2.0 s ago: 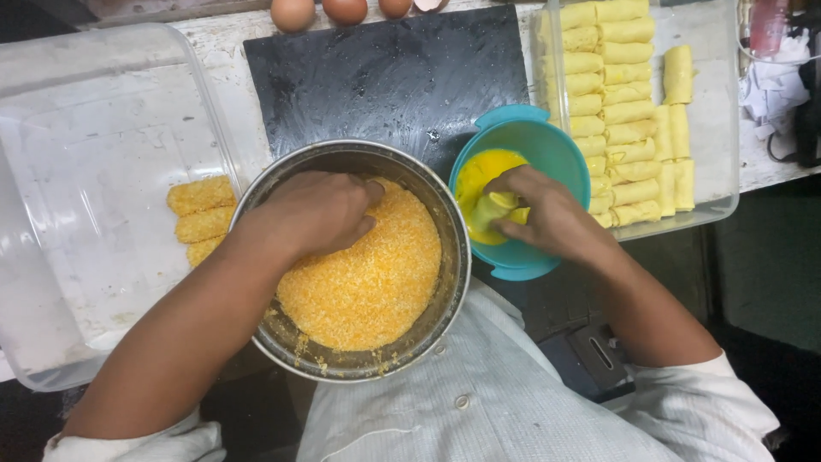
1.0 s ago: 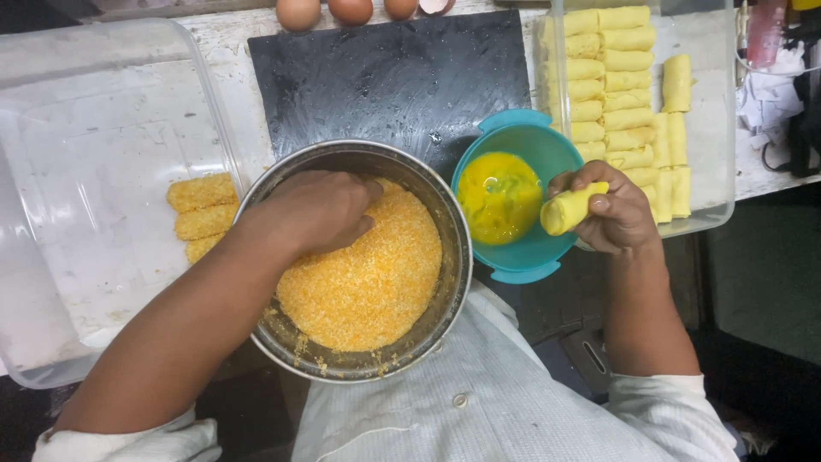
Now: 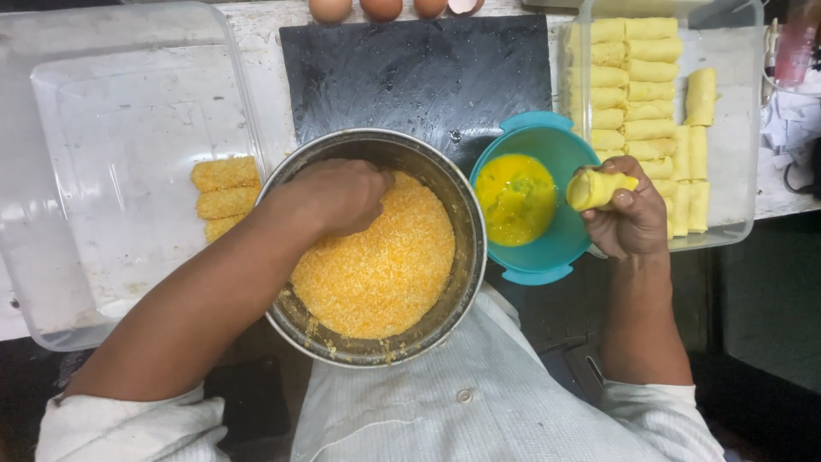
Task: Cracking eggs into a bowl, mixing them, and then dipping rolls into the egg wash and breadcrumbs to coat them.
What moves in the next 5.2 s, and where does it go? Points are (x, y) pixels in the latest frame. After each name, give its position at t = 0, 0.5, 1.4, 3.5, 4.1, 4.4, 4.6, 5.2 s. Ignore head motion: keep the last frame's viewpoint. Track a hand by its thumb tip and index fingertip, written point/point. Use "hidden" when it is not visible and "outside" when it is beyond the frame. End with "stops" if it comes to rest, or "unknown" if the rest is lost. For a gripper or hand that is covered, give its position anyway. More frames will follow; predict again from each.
yellow rolled pastry: (599, 189) (430, 242) (405, 272) (216, 141) (244, 167) (220, 142) stops
yellow rolled pastry: (700, 96) (700, 96) (700, 96) (652, 150) (540, 179) (508, 191) (509, 188) (510, 185)
left hand: (377, 204)/(378, 192) (385, 201)/(408, 182) (387, 305)/(423, 240) (229, 156)/(230, 114) (248, 150)/(266, 115) (221, 116)/(226, 88) (355, 175)/(343, 172) (394, 218)/(394, 198)
right hand: (609, 199)/(603, 172) (463, 264)/(442, 253) (629, 189)/(625, 182) (652, 162)/(631, 125) (536, 193)/(538, 154) (510, 210)/(514, 184) (520, 195)/(520, 177) (516, 204)/(521, 175)

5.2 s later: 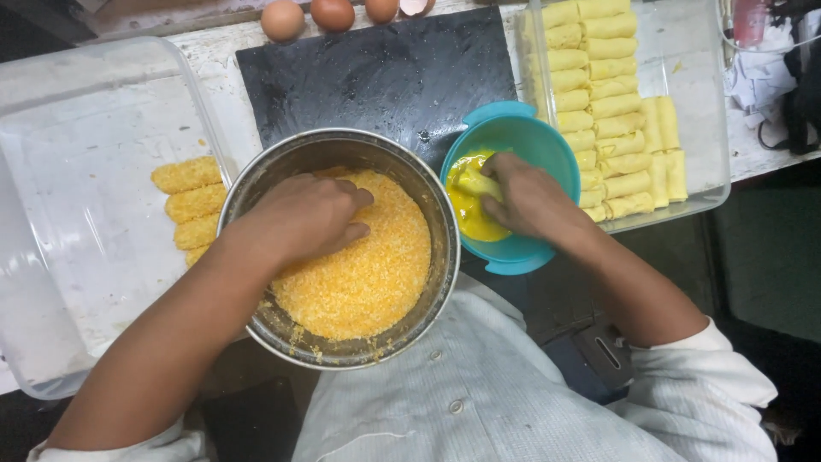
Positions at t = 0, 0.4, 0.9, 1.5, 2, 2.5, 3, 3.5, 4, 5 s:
yellow rolled pastry: (478, 184) (477, 170) (472, 184) (483, 213) (516, 192) (488, 185) (539, 176) (525, 184) (337, 291) (328, 298)
left hand: (363, 231)/(362, 211) (361, 233)/(364, 213) (357, 235)/(362, 212) (353, 229)/(354, 210) (354, 225)/(351, 208) (354, 227)/(347, 211) (352, 232)/(347, 215) (335, 207)/(348, 192) (382, 205)/(388, 201) (338, 257)/(329, 239)
right hand: (488, 202)/(490, 172) (500, 184)/(494, 170) (484, 201)/(476, 173) (496, 212)/(483, 206) (518, 213)/(498, 206) (479, 203)/(464, 178) (550, 180)/(548, 153) (551, 170)/(544, 167) (388, 320)/(373, 317) (514, 221)/(505, 205)

